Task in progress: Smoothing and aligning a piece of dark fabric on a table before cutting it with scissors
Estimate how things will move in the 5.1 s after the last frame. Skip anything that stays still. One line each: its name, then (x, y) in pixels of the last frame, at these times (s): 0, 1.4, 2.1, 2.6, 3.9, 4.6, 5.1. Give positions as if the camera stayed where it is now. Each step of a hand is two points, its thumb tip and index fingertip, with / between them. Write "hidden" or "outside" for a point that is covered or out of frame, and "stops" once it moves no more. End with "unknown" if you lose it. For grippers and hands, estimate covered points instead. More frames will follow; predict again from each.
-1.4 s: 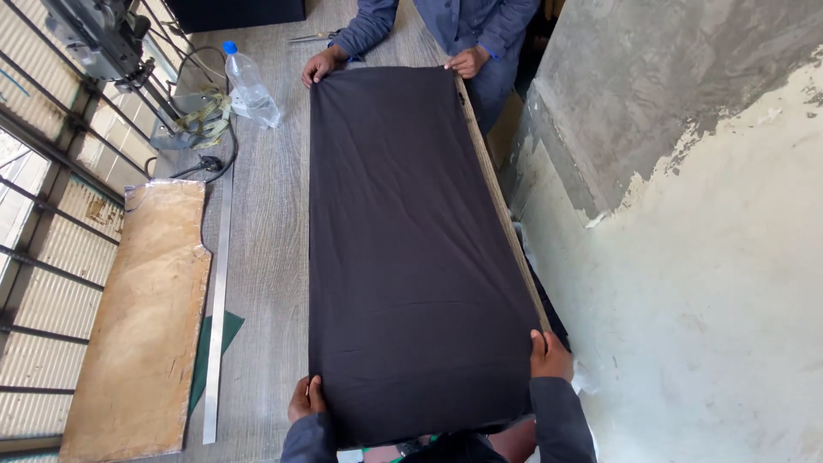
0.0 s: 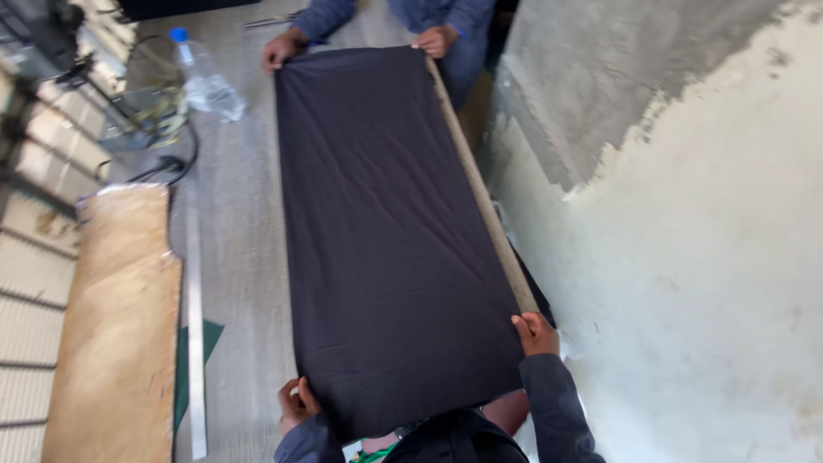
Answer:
dark fabric piece: (386, 238) (395, 221) (389, 186) (376, 179) stops
left hand: (303, 382)/(299, 384) (421, 292)/(407, 264) (421, 267)/(405, 244) (418, 265)/(402, 245) (419, 272)/(404, 246) (417, 266)/(404, 247) (418, 276)/(406, 259)
right hand: (515, 319)/(521, 319) (410, 269)/(415, 242) (452, 157)/(455, 157) (442, 149)/(451, 138) (429, 170)/(434, 153) (404, 138)/(409, 115) (445, 104)/(447, 104)

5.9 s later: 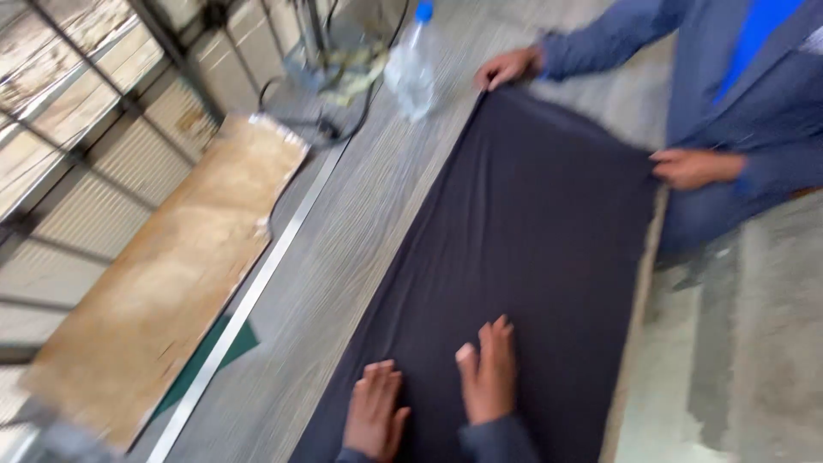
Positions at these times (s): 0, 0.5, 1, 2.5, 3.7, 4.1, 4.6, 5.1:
dark fabric piece: (495, 302) (495, 325) (485, 320) (438, 344) (452, 328) (447, 351) (440, 354) (454, 373)
left hand: (405, 412)/(399, 377) (392, 290)/(383, 288) (406, 256)/(398, 256) (348, 335)/(357, 330) (369, 302)/(360, 306) (323, 423)/(305, 384) outside outside
right hand: (470, 348)/(486, 327) (440, 377)/(467, 354) (441, 380)/(466, 356) (426, 383)/(453, 359) (426, 382)/(451, 359) (435, 390)/(458, 369) (432, 386)/(456, 365) (430, 374)/(452, 357)

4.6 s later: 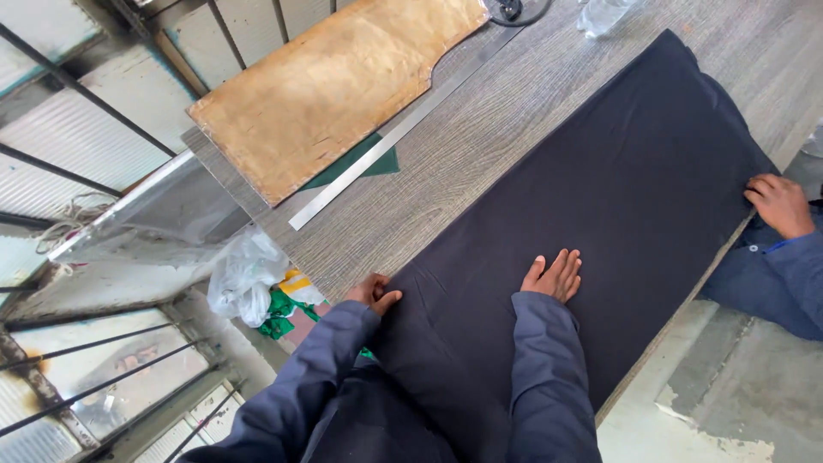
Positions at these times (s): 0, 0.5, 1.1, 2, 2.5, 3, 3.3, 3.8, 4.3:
dark fabric piece: (559, 238) (565, 248) (576, 254) (570, 258) (623, 263) (619, 257) (618, 270) (572, 276) (567, 273)
left hand: (400, 294)/(388, 285) (411, 293)/(413, 278) (511, 329)/(515, 293) (574, 436)/(590, 402) (617, 456)/(641, 428) outside/(590, 441) outside/(603, 462) (631, 424)/(646, 390) (571, 427)/(588, 397)
right hand: (540, 260)/(566, 252) (527, 256)/(557, 248) (533, 368)/(571, 372) outside/(563, 459) outside outside outside outside outside

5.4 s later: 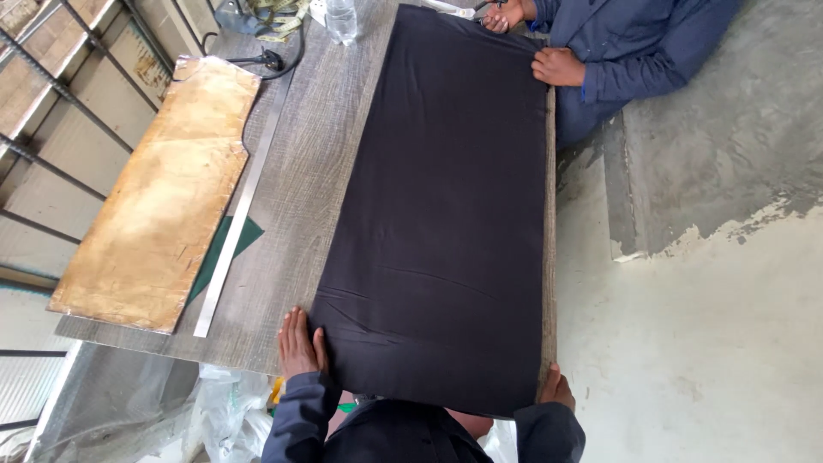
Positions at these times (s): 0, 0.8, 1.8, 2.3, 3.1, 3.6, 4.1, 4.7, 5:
left hand: (317, 333)/(302, 314) (313, 335)/(307, 321) (312, 335)/(308, 324) (312, 337)/(309, 336) stops

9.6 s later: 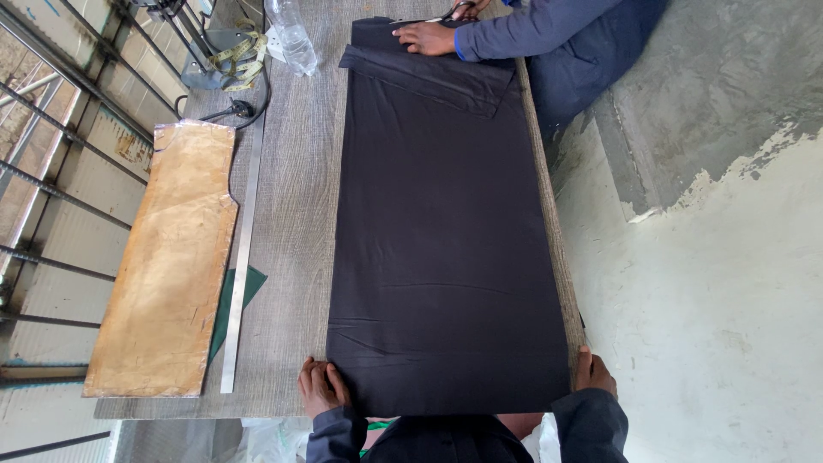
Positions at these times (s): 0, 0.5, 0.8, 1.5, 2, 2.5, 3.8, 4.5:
left hand: (329, 368)/(328, 367) (329, 368)/(328, 365) (329, 368)/(328, 366) (329, 368)/(328, 366) (329, 368)/(328, 366) (328, 369)/(328, 366) (329, 370)/(329, 368) (343, 373)/(343, 376)
right hand: (586, 347)/(579, 360) (586, 347)/(580, 358) (587, 346)/(579, 360) (587, 346)/(580, 359) (586, 347)/(579, 361) (586, 347)/(579, 361) (587, 348)/(581, 362) (548, 367)/(569, 353)

